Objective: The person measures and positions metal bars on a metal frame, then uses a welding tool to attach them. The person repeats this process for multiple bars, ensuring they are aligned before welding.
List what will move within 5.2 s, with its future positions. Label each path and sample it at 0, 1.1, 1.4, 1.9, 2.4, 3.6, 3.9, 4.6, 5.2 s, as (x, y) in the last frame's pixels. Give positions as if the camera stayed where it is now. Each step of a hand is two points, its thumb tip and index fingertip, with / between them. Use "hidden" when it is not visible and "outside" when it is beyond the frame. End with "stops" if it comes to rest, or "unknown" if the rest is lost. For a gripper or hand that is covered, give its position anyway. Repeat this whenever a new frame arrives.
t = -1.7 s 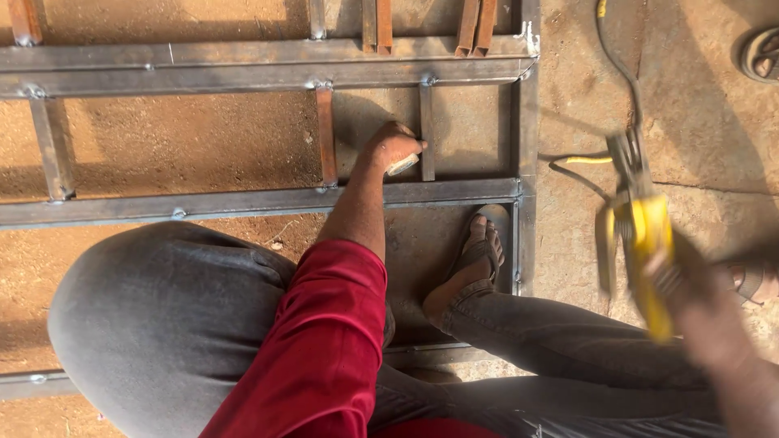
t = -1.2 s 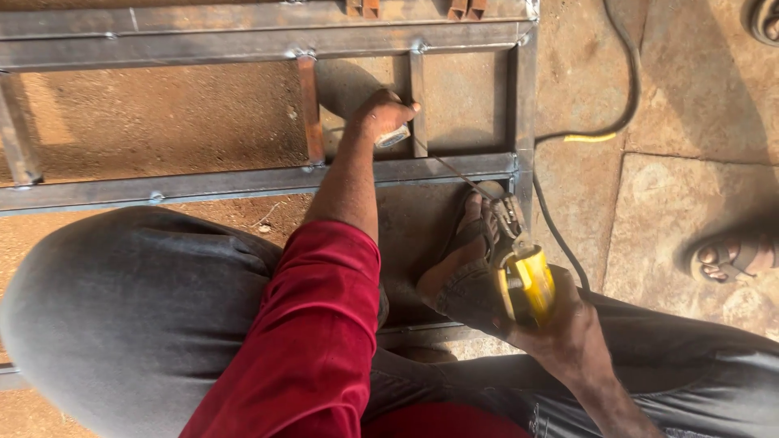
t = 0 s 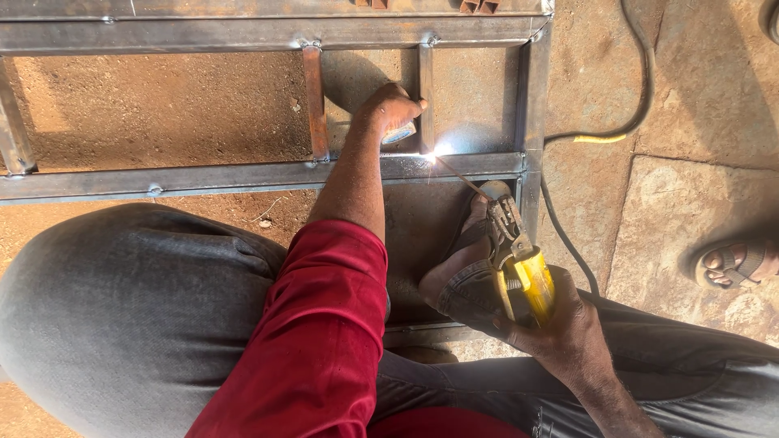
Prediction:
yellow welding electrode holder: (531, 277) (542, 269) (535, 271) (533, 275) (534, 275) (534, 276) (534, 274) (685, 235) (584, 142)
blue tape measure: (397, 131) (398, 130) (398, 129) (400, 131) (401, 130) (401, 130) (401, 113) (399, 80) hidden
left hand: (427, 103)/(409, 114) (427, 102)/(408, 111) (427, 102)/(408, 115) (428, 104)/(410, 114) (426, 106)/(408, 114) (427, 113)/(408, 112) (410, 94)/(405, 90) (432, 50)/(403, 48) unknown
right hand: (495, 319)/(540, 268) (500, 314)/(544, 264) (498, 314)/(544, 265) (493, 316)/(541, 268) (494, 316)/(542, 270) (496, 316)/(541, 268) (495, 314)/(541, 266) (676, 289)/(700, 231) (613, 183)/(620, 149)

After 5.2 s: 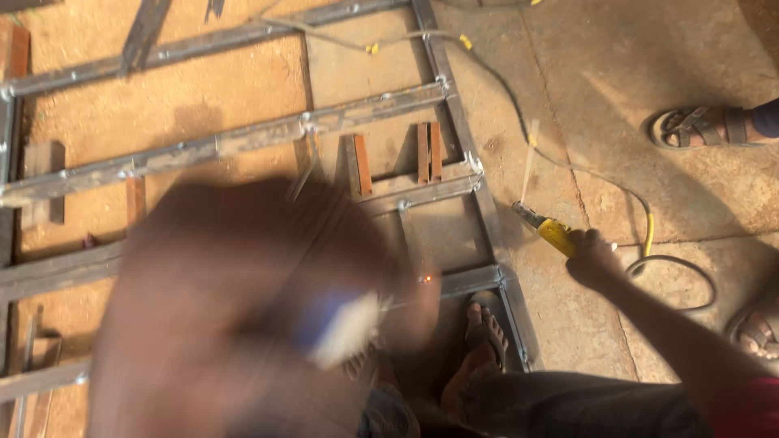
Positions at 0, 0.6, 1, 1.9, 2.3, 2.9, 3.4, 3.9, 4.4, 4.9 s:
blue tape measure: (338, 326) (294, 267) (278, 246) (334, 206) (334, 218) hidden hidden hidden hidden hidden
short rusty orange metal bar: (436, 152) (436, 152) (436, 152) (453, 179) (451, 203) (444, 212) (448, 215) (441, 213) stops
short gray-brown metal bar: (422, 153) (422, 153) (422, 153) (422, 153) (422, 153) (422, 153) (422, 153) (411, 134) (422, 200) (423, 215)
left hand: (396, 193)/(408, 169) (324, 306)/(337, 260) (300, 202)/(304, 185) (345, 207)/(338, 210) (352, 211)/(343, 204) (348, 206)/(338, 203) (349, 211)/(340, 202) (351, 206)/(336, 203) (353, 203)/(342, 201) (354, 210)/(340, 198)
right hand: (575, 261)/(570, 234) (563, 267)/(566, 259) (473, 185)/(470, 188) (462, 193)/(459, 184) (447, 224)/(454, 220) (441, 228)/(456, 230) (441, 234)/(461, 228) (419, 149)/(431, 155) (430, 238)/(442, 228) (431, 246)/(442, 243)

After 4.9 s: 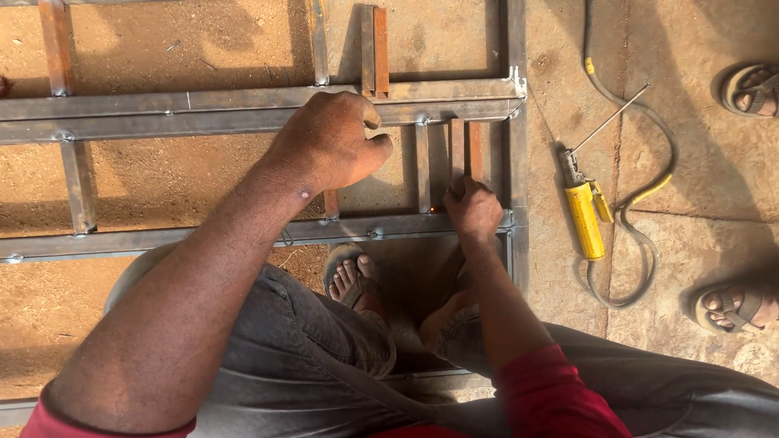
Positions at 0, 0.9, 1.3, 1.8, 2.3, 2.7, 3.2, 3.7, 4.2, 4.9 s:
blue tape measure: hidden (354, 97) (337, 72) (315, 37) (333, 63) hidden hidden hidden hidden hidden
short rusty orange metal bar: (381, 51) (381, 51) (376, 39) (386, 132) (384, 163) (381, 165) (385, 166) (390, 173) stops
short gray metal bar: (368, 51) (368, 51) (368, 51) (368, 51) (368, 51) hidden hidden hidden (368, 143) (356, 170)
left hand: (386, 147)/(366, 124) (373, 108)/(356, 93) (296, 31)/(285, 20) (339, 41)/(322, 26) (356, 72)/(340, 60) (351, 70)/(344, 79) (361, 80)/(341, 93) (355, 74)/(336, 68) (340, 55)/(315, 43) (356, 76)/(335, 61)
right hand: (450, 190)/(463, 189) (513, 134)/(506, 130) (385, 53)/(390, 61) (386, 159)/(390, 156) (383, 181)/(392, 180) (383, 181)/(391, 179) (383, 184)/(393, 180) (393, 79)/(392, 80) (364, 147)/(380, 124) (350, 189)/(370, 163)

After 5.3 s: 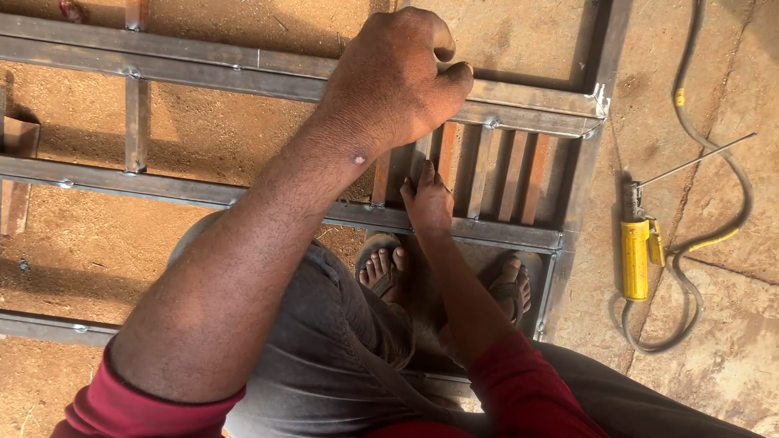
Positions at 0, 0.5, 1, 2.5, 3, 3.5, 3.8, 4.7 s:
blue tape measure: hidden (437, 75) (525, 153) (394, 101) (393, 107) (386, 109) stops
short gray-brown metal bar: (512, 176) (512, 176) (512, 176) (512, 176) (528, 174) (523, 169) stops
left hand: (467, 70)/(443, 48) (452, 91)/(432, 91) (545, 163)/(554, 121) (413, 117)/(398, 106) (411, 117)/(400, 106) (399, 120)/(393, 114) stops
right hand: (406, 179)/(430, 159) (572, 124)/(571, 108) (521, 158)/(519, 151) (541, 196)/(560, 187) (531, 188)/(542, 183) (505, 185)/(533, 177) stops

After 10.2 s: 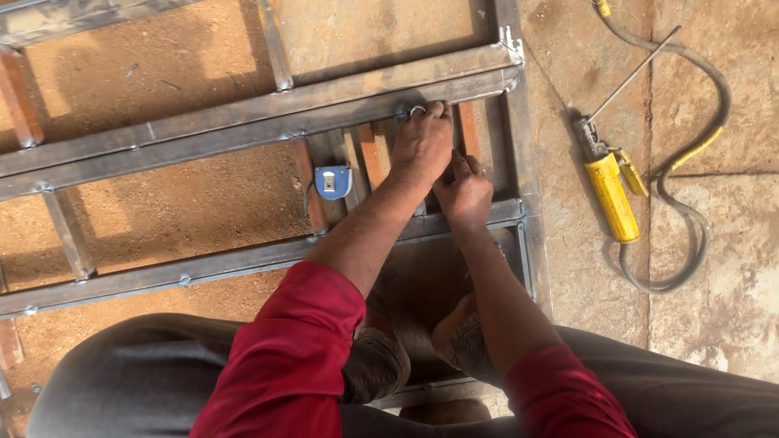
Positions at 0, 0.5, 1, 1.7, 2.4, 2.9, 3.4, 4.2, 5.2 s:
yellow welding electrode holder: (610, 189) (610, 189) (610, 189) (610, 199) (642, 163) (592, 271) (521, 246) stops
left hand: (438, 126)/(442, 99) (437, 126)/(439, 99) (451, 145)/(441, 154) (452, 142)/(441, 154) (452, 140)/(441, 151) (452, 142)/(443, 149) (458, 158)/(447, 155) (454, 154)/(446, 161) (453, 151)/(447, 155)
right hand: (440, 170)/(451, 150) (445, 167)/(452, 147) (446, 166)/(451, 144) (592, 153)/(590, 150) (613, 173)/(631, 161) (538, 297)/(579, 241) (470, 278)/(517, 238) (465, 280)/(507, 242) (470, 278)/(508, 243)

